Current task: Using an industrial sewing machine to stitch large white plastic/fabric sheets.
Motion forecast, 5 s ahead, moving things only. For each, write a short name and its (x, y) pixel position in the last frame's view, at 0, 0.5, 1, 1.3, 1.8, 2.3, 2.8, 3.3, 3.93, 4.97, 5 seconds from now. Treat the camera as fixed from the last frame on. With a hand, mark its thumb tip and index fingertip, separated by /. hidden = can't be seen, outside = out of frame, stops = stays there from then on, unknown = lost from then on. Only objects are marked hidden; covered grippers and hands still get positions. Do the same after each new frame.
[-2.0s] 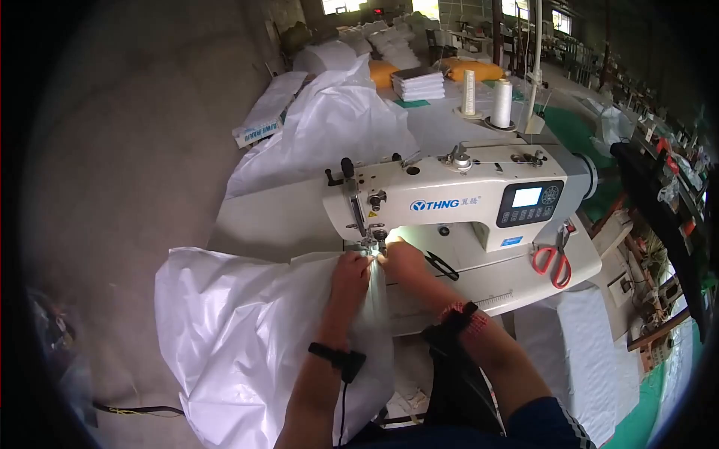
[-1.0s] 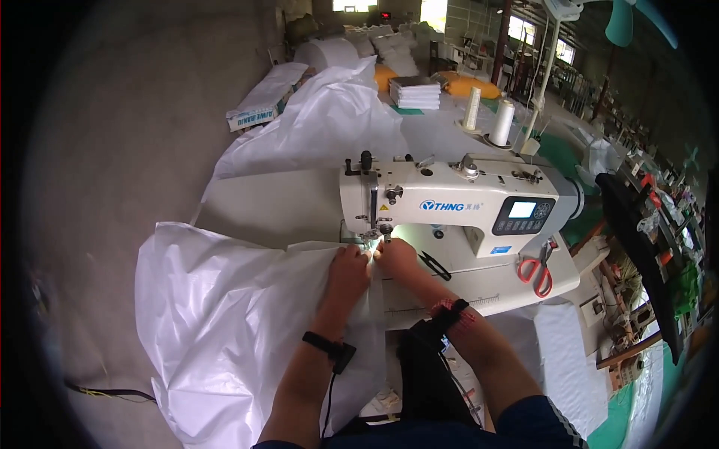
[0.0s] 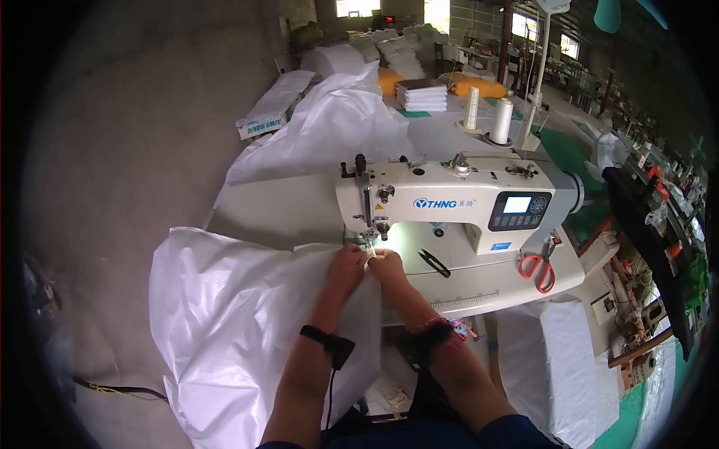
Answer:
large white plastic sheet: (253, 320) (255, 319) (254, 325) (255, 325) (252, 330) (250, 316) (251, 310) (265, 303) (262, 311) (253, 349) (250, 352)
left hand: (366, 260)/(367, 258) (356, 274)/(359, 266) (362, 271)/(368, 258) (359, 270)/(367, 260) (361, 278)/(362, 269) (302, 289)/(295, 272) (306, 262)/(298, 246) (243, 310)/(232, 295) (224, 277)/(219, 265) (196, 421)/(195, 427) (194, 421)/(192, 427)
right hand: (365, 257)/(369, 254) (367, 269)/(370, 266) (376, 321)/(382, 315) (375, 276)/(383, 271) (374, 301)/(379, 295) (368, 280)/(374, 268) (355, 303)/(357, 302) (333, 371)/(330, 364) (366, 405)/(368, 404) (313, 396)/(308, 390) (305, 394)/(300, 387)

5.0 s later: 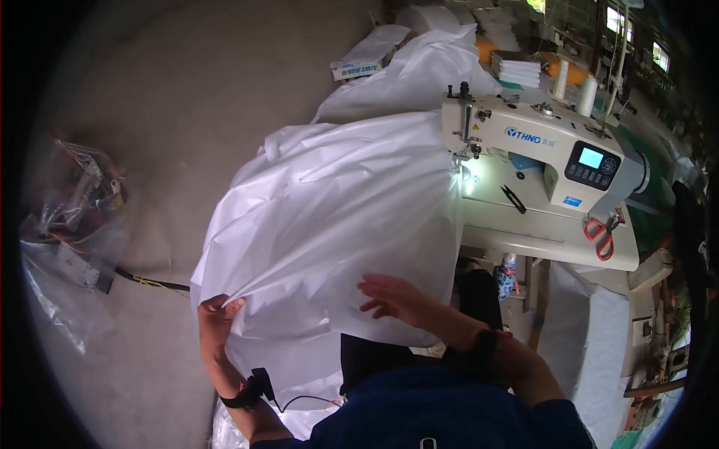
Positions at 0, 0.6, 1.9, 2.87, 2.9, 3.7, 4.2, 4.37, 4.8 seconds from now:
large white plastic sheet: (326, 241) (333, 244) (352, 249) (354, 245) (354, 245) (353, 242) (347, 247) (344, 248) (341, 241)
left hand: (242, 301)/(238, 308) (256, 287)/(245, 285) (426, 305)/(430, 299) (420, 306)/(427, 300) (419, 305)/(426, 300) (432, 296)/(421, 296) (436, 305)/(431, 304) (434, 303)/(430, 303) (409, 308)/(402, 306)
right hand: (370, 287)/(363, 286) (382, 327)/(377, 332) (443, 310)/(449, 310) (428, 333)/(435, 335) (432, 325)/(439, 329) (421, 323)/(418, 318) (433, 316)/(433, 314) (427, 327)/(426, 327) (431, 280)/(425, 277)

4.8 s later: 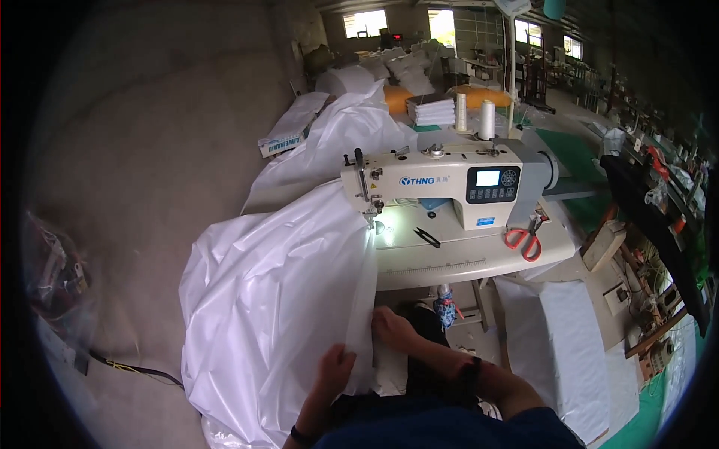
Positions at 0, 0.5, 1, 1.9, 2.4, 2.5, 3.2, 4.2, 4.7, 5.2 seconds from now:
large white plastic sheet: (281, 309) (278, 297) (279, 297) (281, 281) (282, 285) (279, 286) (285, 275) (289, 277) (280, 264) (271, 245)
left hand: (353, 354)/(348, 355) (352, 364)/(353, 364) (365, 363)/(362, 363) (368, 317)/(364, 318) (378, 319)/(374, 321) (380, 319)/(375, 321) (318, 284)/(312, 269) (326, 340)/(311, 333) (263, 326)/(265, 324) (272, 252)/(274, 250)
right hand: (369, 326)/(363, 326) (339, 343)/(334, 334) (369, 267)/(377, 256) (336, 339)/(333, 338) (376, 262)/(382, 262) (373, 263)/(379, 261) (375, 267)/(378, 256) (395, 329)/(391, 331) (337, 300)/(339, 292) (305, 282)/(307, 276)

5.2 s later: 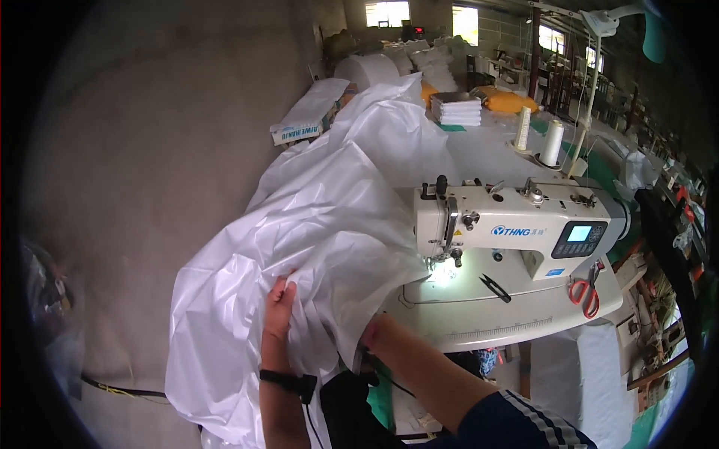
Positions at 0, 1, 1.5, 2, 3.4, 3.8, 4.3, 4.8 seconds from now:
large white plastic sheet: (292, 275) (315, 336) (320, 334) (317, 329) (325, 329) (321, 336) (313, 328) (308, 332)
left hand: (294, 286)/(296, 283) (272, 379)/(273, 389) (315, 423)/(310, 423) (402, 353)/(391, 349) (431, 343)/(427, 327) (436, 352)/(434, 350) (428, 380)/(426, 375) (422, 387)/(420, 383)
right hand: (333, 322)/(335, 313) (428, 404)/(441, 409) (382, 371)/(381, 383) (419, 368)/(418, 355) (460, 350)/(464, 341) (438, 397)/(442, 391) (390, 375)/(384, 370) (423, 369)/(426, 361)

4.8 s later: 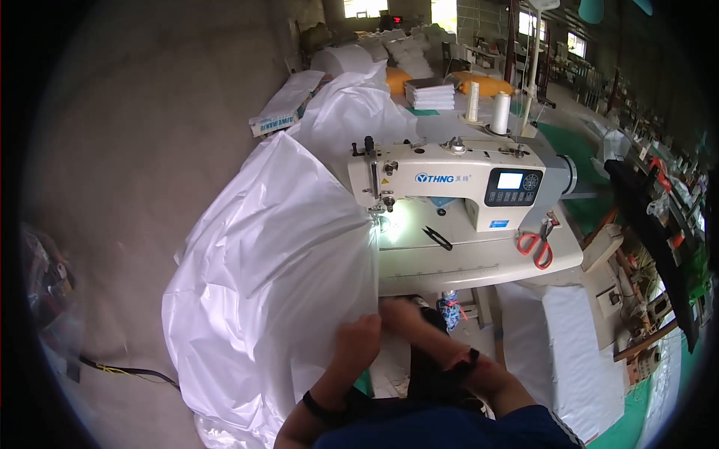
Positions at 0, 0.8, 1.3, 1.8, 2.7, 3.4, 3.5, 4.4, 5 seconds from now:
large white plastic sheet: (273, 281) (273, 274) (268, 262) (274, 271) (282, 279) (282, 273) (280, 271) (277, 266) (272, 259)
left hand: (374, 330)/(372, 326) (314, 297)/(304, 278) (324, 262)/(313, 247) (318, 336)/(312, 332) (362, 310)/(362, 303) (371, 254)/(377, 246) (370, 253)/(375, 244) (327, 257)/(318, 240) (332, 229)/(321, 213)
right hand: (379, 318)/(382, 312) (373, 271)/(380, 251) (374, 248)/(380, 236) (381, 309)/(381, 312) (400, 341)/(394, 345) (387, 253)/(395, 250) (381, 250)/(387, 248) (378, 275)/(380, 256) (377, 251)/(380, 240)

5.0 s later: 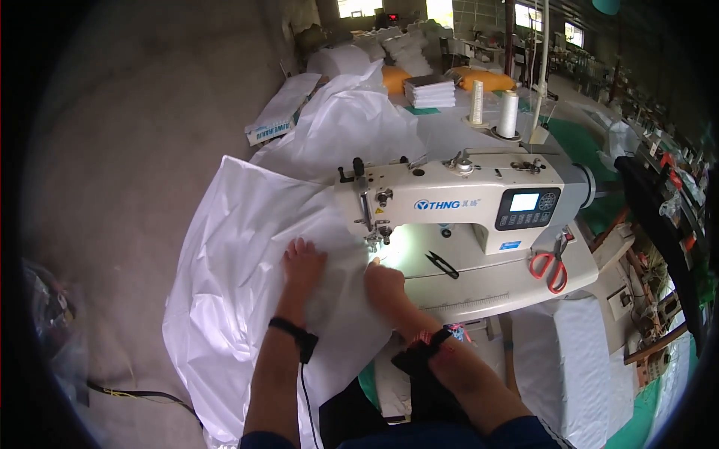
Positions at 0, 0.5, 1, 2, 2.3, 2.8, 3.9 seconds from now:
large white plastic sheet: (264, 290) (266, 292) (265, 288) (250, 299) (244, 307) (229, 323) (108, 141)
black thread snips: (443, 265) (443, 265) (439, 260) (368, 253) (377, 253) (389, 262) (389, 262)
left hand: (327, 254)/(314, 236) (359, 304)/(348, 283) (355, 284)/(347, 262) (325, 274)/(322, 263) (320, 330)/(319, 318) (248, 417)/(237, 416) (89, 139)/(75, 120)
right hand: (377, 277)/(379, 264) (374, 274)/(377, 262) (437, 265)/(440, 258) (373, 274)/(374, 264) (381, 260)/(388, 250) (288, 329)/(286, 303) (369, 295)/(367, 286)

